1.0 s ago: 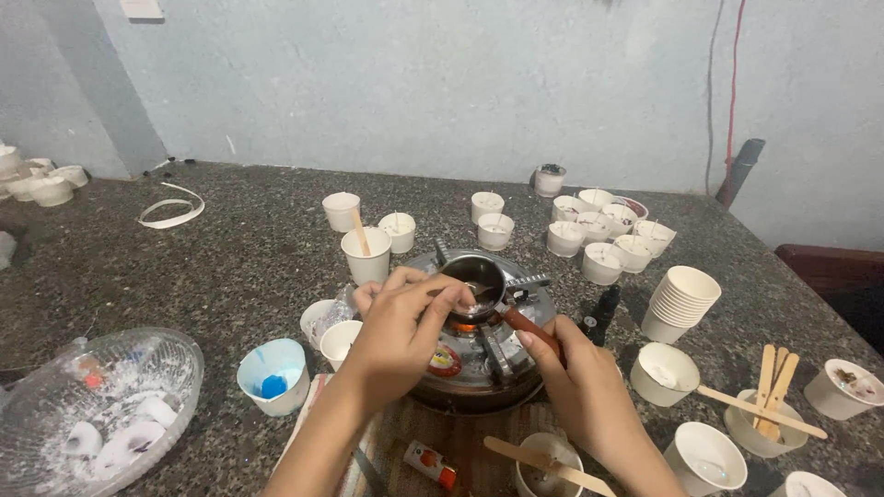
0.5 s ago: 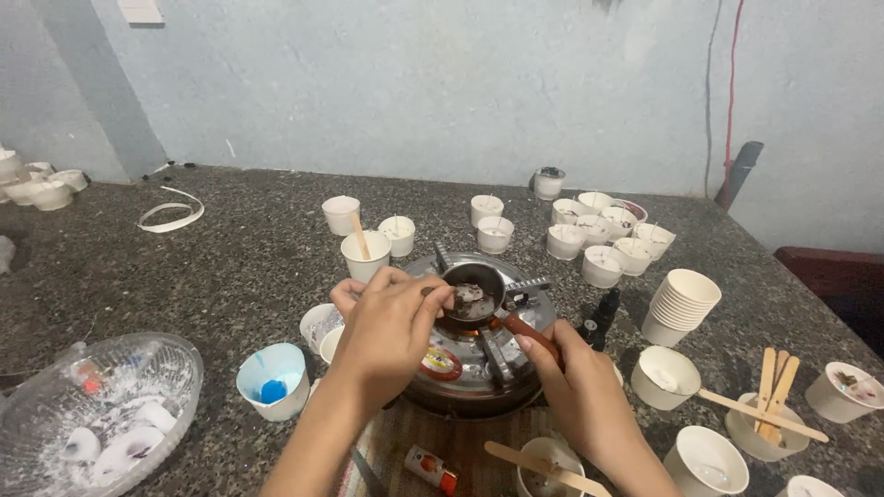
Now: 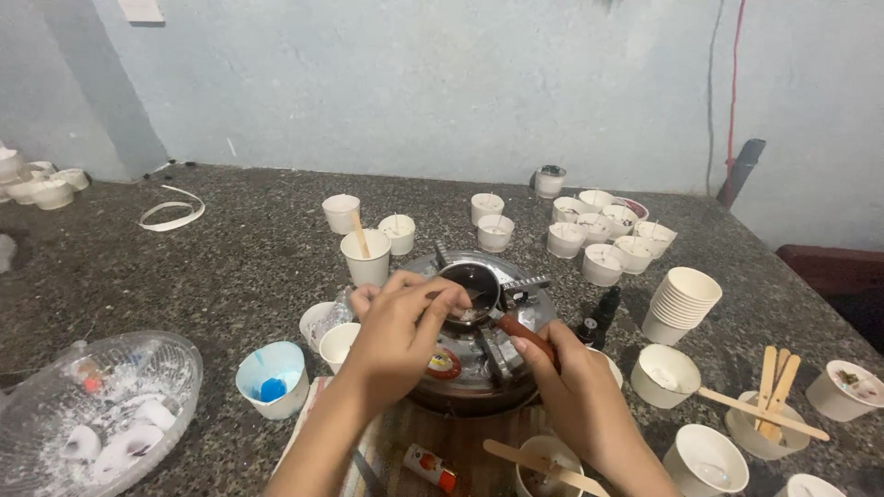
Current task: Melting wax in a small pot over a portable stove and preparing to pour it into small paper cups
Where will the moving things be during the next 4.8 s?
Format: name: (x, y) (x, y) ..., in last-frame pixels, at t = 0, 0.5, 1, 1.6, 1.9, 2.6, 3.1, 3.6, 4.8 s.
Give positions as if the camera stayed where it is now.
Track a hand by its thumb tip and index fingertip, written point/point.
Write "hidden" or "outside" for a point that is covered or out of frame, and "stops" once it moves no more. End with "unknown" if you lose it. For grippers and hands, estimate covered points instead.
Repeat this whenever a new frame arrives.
small metal spoon: (468, 294) (459, 296) (461, 293) (453, 296) (456, 290) (460, 300) (456, 294) (452, 295) (458, 279)
left hand: (453, 291)/(472, 314) (442, 290)/(454, 322) (446, 291)/(461, 303) (438, 288)/(446, 319) (442, 291)/(455, 297) (442, 292)/(454, 319) (441, 297)/(451, 298) (433, 281)/(451, 302) (437, 284)/(456, 282)

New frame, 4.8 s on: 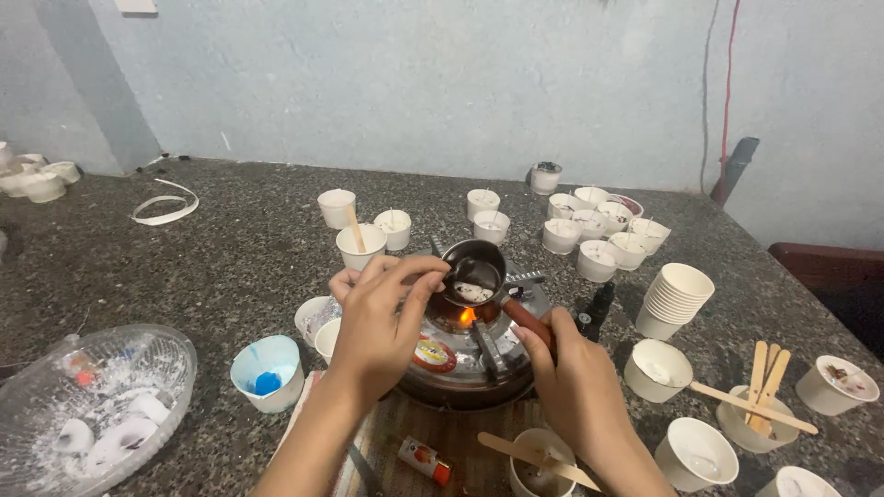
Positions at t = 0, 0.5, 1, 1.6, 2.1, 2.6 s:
small metal spoon: (453, 273) (453, 283) (445, 282) (439, 285) (433, 260) (451, 288)
left hand: (432, 277)/(452, 276) (437, 287)/(455, 288) (428, 274)/(441, 275) (401, 266)/(419, 275) (396, 253)/(417, 254) (437, 278)/(449, 283)

